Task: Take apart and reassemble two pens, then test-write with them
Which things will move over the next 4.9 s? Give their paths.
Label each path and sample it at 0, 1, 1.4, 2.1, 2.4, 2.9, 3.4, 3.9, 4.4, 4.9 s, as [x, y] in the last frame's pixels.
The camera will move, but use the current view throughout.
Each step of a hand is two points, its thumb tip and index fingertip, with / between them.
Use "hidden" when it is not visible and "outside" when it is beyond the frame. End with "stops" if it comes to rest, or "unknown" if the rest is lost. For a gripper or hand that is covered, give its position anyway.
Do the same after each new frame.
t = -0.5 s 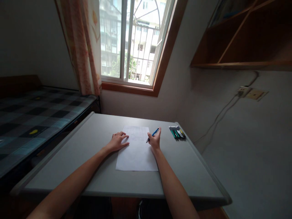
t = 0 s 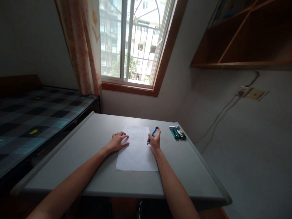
white sheet of paper: [136, 148] [128, 145] [120, 143] [96, 128] [93, 128] stops
blue pen: [153, 135] [152, 135] [151, 136] [152, 136] [152, 136] [151, 136] [151, 136] [151, 136] [155, 132] [173, 130]
left hand: [128, 143]/[129, 137] [121, 137]/[126, 134] [128, 144]/[129, 136] [113, 132]/[109, 129] [111, 131]/[109, 128] [115, 132]/[110, 129] [116, 133]/[113, 130] stops
right hand: [149, 133]/[157, 128] [148, 134]/[156, 128] [147, 134]/[155, 128] [149, 133]/[156, 128] [149, 133]/[156, 128] [149, 133]/[156, 128] [149, 133]/[156, 128] [148, 133]/[155, 127] [155, 129]/[154, 130] [170, 130]/[170, 129]

